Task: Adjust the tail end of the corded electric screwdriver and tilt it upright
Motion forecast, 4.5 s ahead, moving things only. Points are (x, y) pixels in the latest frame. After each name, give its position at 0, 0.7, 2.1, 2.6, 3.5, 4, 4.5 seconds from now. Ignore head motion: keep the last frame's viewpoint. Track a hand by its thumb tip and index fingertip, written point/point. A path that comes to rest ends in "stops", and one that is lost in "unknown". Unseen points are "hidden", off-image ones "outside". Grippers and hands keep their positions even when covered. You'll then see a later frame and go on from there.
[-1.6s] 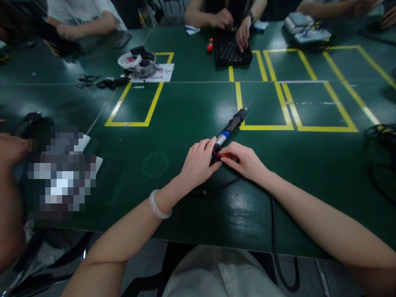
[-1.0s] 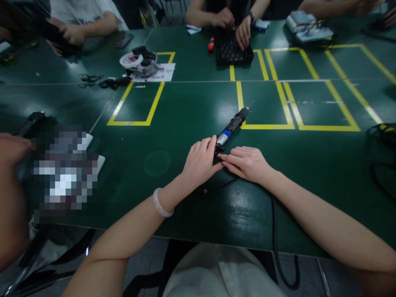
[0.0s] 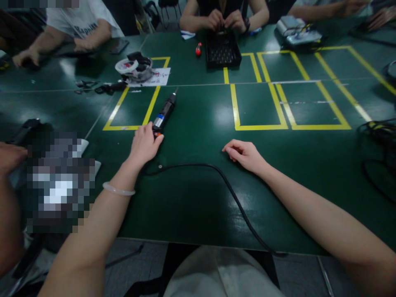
black and blue corded electric screwdriver: (161, 117) (124, 110) (206, 133) (221, 138) (221, 138) (221, 138) (210, 133)
left hand: (162, 136)/(152, 123) (134, 123)/(117, 114) (202, 152)/(200, 136) (218, 161)/(213, 139) (214, 165)/(213, 141) (219, 164)/(212, 140) (202, 153)/(199, 134)
right hand: (226, 150)/(224, 153) (225, 150)/(223, 154) (223, 153)/(218, 144) (215, 159)/(220, 159) (217, 163)/(215, 162) (215, 169)/(216, 167) (226, 146)/(226, 154)

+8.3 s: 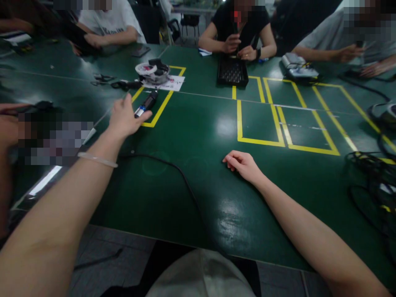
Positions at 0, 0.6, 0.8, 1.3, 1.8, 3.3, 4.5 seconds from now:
black and blue corded electric screwdriver: (143, 108) (164, 122) (190, 132) (228, 146) (228, 146) (197, 130) (142, 108)
left hand: (152, 119)/(131, 102) (162, 136)/(155, 126) (186, 147)/(182, 136) (219, 165)/(219, 148) (218, 170)/(220, 149) (190, 148)/(186, 136) (147, 122)/(133, 116)
right hand: (224, 157)/(223, 164) (223, 157)/(223, 164) (225, 155)/(224, 162) (220, 165)/(220, 162) (220, 164)/(223, 163) (233, 150)/(228, 159) (229, 153)/(225, 162)

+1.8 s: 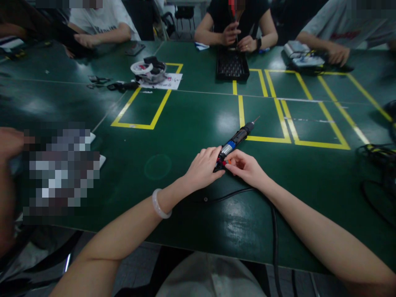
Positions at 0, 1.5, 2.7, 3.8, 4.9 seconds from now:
black and blue corded electric screwdriver: (231, 145) (198, 130) (140, 109) (220, 139) (230, 142)
left hand: (222, 171)/(223, 148) (192, 149)/(187, 136) (147, 124)/(132, 118) (214, 157)/(209, 151) (221, 168)/(219, 151)
right hand: (225, 166)/(227, 164) (238, 150)/(232, 160) (233, 154)/(230, 163) (231, 159)/(229, 160) (225, 165)/(226, 163)

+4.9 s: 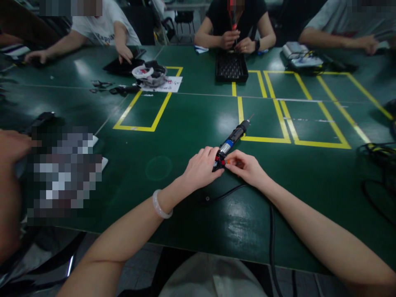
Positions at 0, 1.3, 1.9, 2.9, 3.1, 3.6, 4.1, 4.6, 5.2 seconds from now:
black and blue corded electric screwdriver: (229, 143) (224, 141) (166, 117) (144, 112) (144, 112) (159, 121) (211, 137) (231, 145) (230, 145)
left hand: (221, 169)/(219, 151) (214, 160)/(212, 146) (165, 133)/(156, 128) (149, 126)/(136, 116) (148, 126)/(138, 118) (162, 137)/(154, 128) (208, 155)/(205, 142) (224, 169)/(224, 149) (223, 171)/(223, 149)
right hand: (225, 166)/(226, 164) (235, 155)/(230, 152) (232, 157)/(229, 160) (231, 158)/(228, 161) (232, 158)/(228, 161) (231, 158)/(228, 162) (230, 161)/(227, 159) (228, 163)/(232, 163) (227, 159)/(233, 163)

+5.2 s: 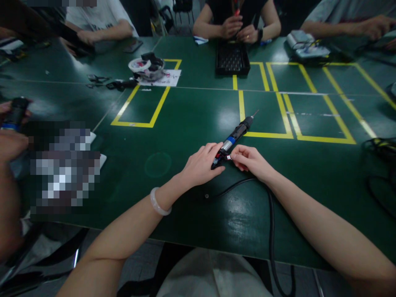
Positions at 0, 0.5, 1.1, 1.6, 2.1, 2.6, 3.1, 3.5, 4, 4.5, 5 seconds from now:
black and blue corded electric screwdriver: (231, 140) (231, 140) (231, 141) (232, 141) (212, 133) (154, 111) (139, 108) (140, 108) (171, 123) (228, 140) (229, 140)
left hand: (223, 167)/(223, 144) (223, 167)/(223, 144) (222, 167)/(224, 145) (225, 164)/(226, 144) (205, 154)/(205, 134) (156, 129)/(148, 115) (144, 124)/(131, 112) (142, 120)/(134, 112) (172, 139)/(166, 128) (220, 159)/(222, 143) (221, 166)/(224, 144)
right hand: (227, 155)/(234, 159) (227, 161)/(228, 158) (228, 168)/(227, 171) (231, 162)/(228, 166) (234, 153)/(233, 160) (234, 153)/(232, 159) (233, 154)/(231, 160) (232, 154)/(231, 161) (231, 154)/(230, 160) (228, 161)/(222, 155) (225, 158)/(230, 161)

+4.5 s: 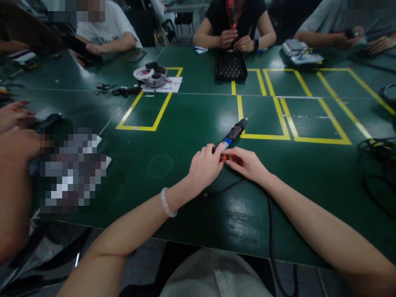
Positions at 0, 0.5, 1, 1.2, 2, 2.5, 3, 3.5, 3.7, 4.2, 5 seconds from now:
black and blue corded electric screwdriver: (228, 141) (228, 141) (228, 141) (228, 141) (222, 140) (173, 125) (143, 114) (143, 114) (144, 116) (182, 131) (226, 141)
left hand: (220, 160)/(221, 145) (222, 167)/(223, 146) (221, 167)/(223, 145) (221, 168)/(224, 145) (215, 162)/(215, 142) (171, 142)/(166, 127) (146, 128)/(137, 120) (151, 129)/(136, 120) (147, 128)/(139, 122) (182, 149)/(177, 136) (221, 164)/(218, 144)
right hand: (227, 161)/(222, 156) (225, 158)/(230, 161) (224, 162)/(227, 162) (224, 168)/(220, 166) (235, 150)/(232, 155) (233, 152)/(231, 156) (232, 154)/(230, 158) (231, 155)/(229, 159) (231, 155)/(229, 159) (230, 151)/(230, 159) (222, 159)/(226, 161)

